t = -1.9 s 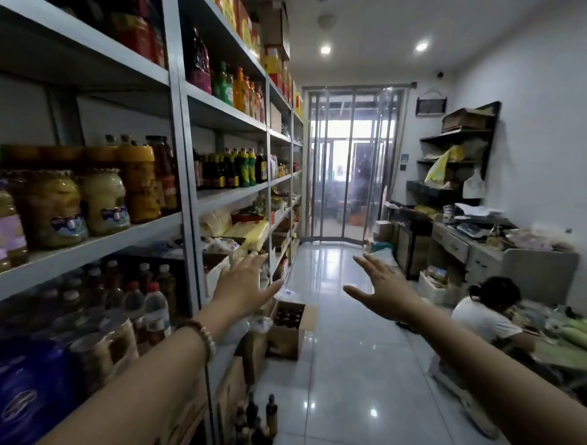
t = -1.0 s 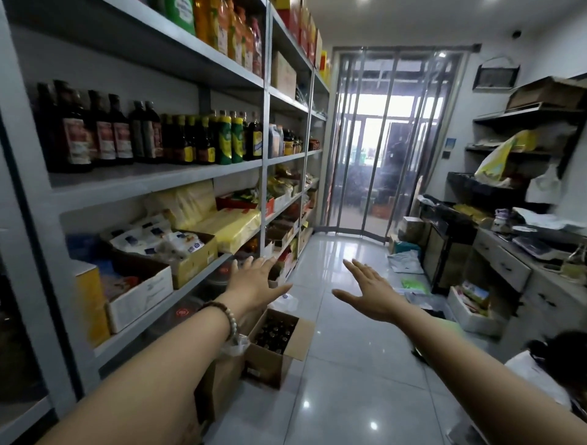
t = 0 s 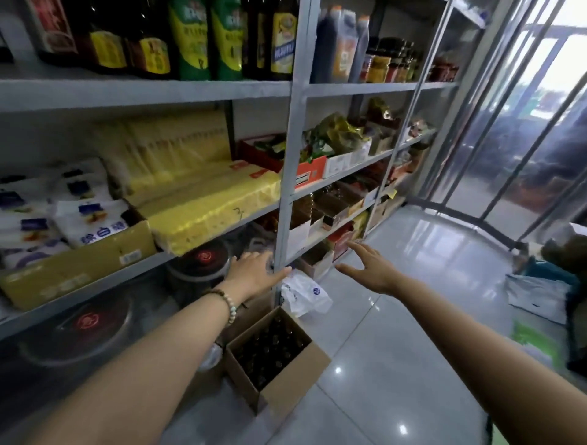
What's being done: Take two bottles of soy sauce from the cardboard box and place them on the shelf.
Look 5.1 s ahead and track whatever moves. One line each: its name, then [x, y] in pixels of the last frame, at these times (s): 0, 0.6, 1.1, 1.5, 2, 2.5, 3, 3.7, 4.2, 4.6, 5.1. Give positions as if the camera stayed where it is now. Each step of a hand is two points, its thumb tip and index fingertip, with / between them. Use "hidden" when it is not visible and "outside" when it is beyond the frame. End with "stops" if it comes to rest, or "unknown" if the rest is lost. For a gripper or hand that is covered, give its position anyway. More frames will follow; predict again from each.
dark soy sauce bottle with red and white label: hidden [268, 346] [268, 346] [268, 346] [268, 353] [270, 356] [271, 322] [307, 191] [268, 81] [141, 5] outside
dark soy sauce bottle with red and white label: hidden [277, 338] [277, 338] [277, 338] [277, 345] [279, 348] [283, 311] [326, 178] [310, 69] [213, 11] outside
left hand: [293, 268]/[273, 253] [276, 251]/[258, 253] [270, 302]/[257, 311] [272, 336]/[260, 332] [272, 352]/[267, 346] [269, 349]/[266, 346] [264, 308]/[262, 307] [291, 149]/[284, 158] outside outside outside
right hand: [333, 262]/[344, 238] [299, 252]/[297, 242] [286, 295]/[279, 289] [278, 336]/[270, 327] [276, 346]/[268, 345] [276, 343]/[272, 342] [278, 299]/[273, 298] [315, 142]/[301, 147] outside outside outside

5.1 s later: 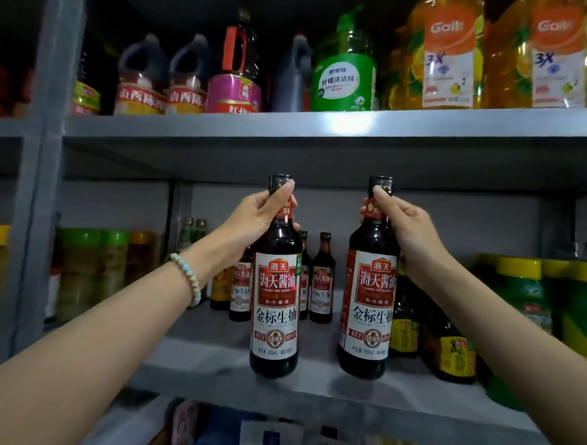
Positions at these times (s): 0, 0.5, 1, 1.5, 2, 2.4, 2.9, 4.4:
dark soy sauce bottle with red and white label: [276, 286] [260, 283] [267, 300] [266, 298] [271, 302] [286, 291] [296, 282] [296, 281]
dark soy sauce bottle with red and white label: [371, 287] [311, 287] [310, 301] [309, 302] [315, 306] [319, 294] [323, 285] [321, 284]
left hand: [297, 182]/[299, 205] [276, 209]/[284, 228] [286, 230]/[294, 245] [287, 230]/[297, 240] [281, 336]/[281, 291] [298, 319]/[293, 276] [303, 307]/[297, 282] [302, 304]/[294, 278]
right hand: [374, 190]/[360, 207] [319, 214]/[315, 220] [316, 231]/[311, 241] [314, 240]/[313, 240] [305, 336]/[322, 300] [310, 317]/[324, 294] [314, 308]/[326, 290] [315, 304]/[326, 284]

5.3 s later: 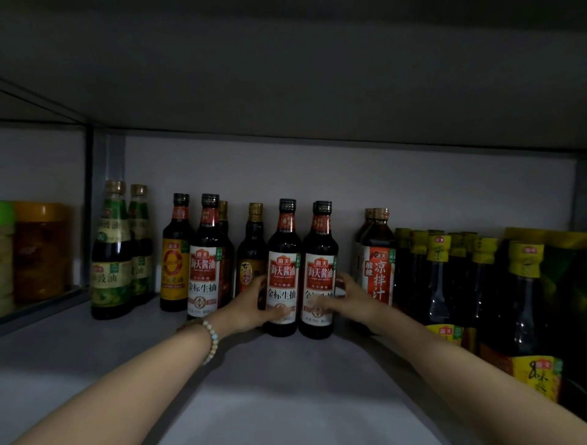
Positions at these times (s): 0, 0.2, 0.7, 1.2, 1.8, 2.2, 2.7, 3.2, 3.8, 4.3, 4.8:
left hand: [291, 312]/[277, 275] [282, 300]/[271, 272] [386, 400]/[358, 323] unknown
right hand: [312, 300]/[328, 272] [334, 274]/[348, 252] [554, 426]/[518, 314] unknown

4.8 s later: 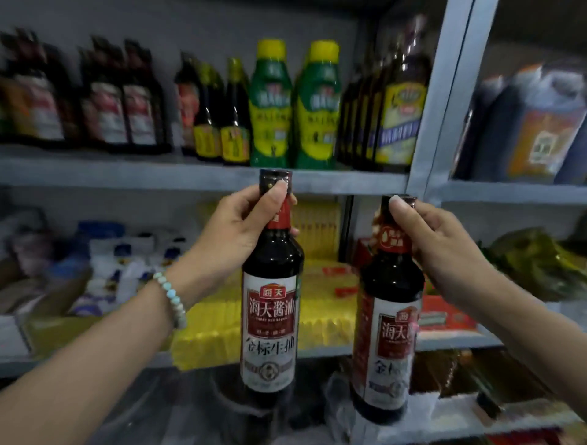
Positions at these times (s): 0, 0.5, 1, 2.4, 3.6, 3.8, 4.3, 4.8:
dark soy sauce bottle with red and white label: [271, 294] outside outside [11, 73] [37, 85] [52, 88] [72, 92] [81, 95]
dark soy sauce bottle with red and white label: [388, 318] [205, 59] outside [56, 72] [76, 86] [87, 89] [105, 93] [112, 96]
left hand: [285, 189]/[295, 204] outside outside outside/[44, 10] [60, 112]/[62, 79] [72, 111]/[75, 82] [89, 112]/[83, 78] [93, 112]/[89, 80]
right hand: [392, 203]/[372, 224] outside outside outside/[61, 7] [83, 104]/[113, 83] [96, 105]/[118, 83] [106, 105]/[133, 92] [107, 104]/[135, 92]

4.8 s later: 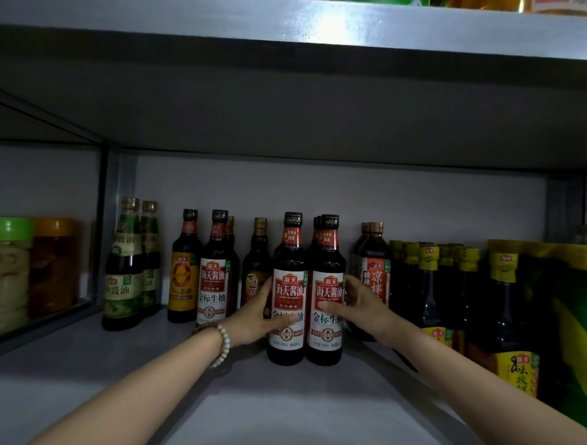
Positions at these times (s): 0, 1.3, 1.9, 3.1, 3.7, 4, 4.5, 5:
left hand: [301, 317]/[285, 268] [298, 316]/[281, 271] [300, 300]/[283, 266] unknown
right hand: [318, 306]/[328, 277] [317, 306]/[330, 278] [385, 297]/[387, 265] unknown

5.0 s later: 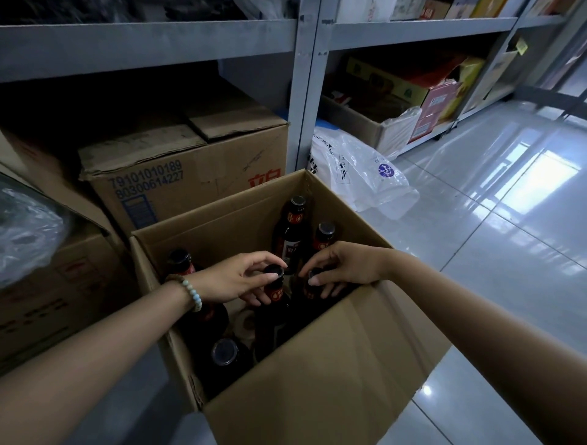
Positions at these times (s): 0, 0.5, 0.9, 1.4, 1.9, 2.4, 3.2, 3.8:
dark soy sauce bottle with red and white label: [272, 315] [268, 312] [265, 311] [251, 53] hidden hidden hidden hidden
dark soy sauce bottle with red and white label: [309, 302] [308, 299] [309, 295] [363, 139] hidden hidden hidden hidden
left hand: [277, 276]/[288, 267] [282, 282]/[280, 267] [276, 281]/[276, 270] outside unknown
right hand: [311, 281]/[299, 275] [305, 280]/[299, 267] [306, 277]/[304, 261] [398, 35]/[392, 17] unknown

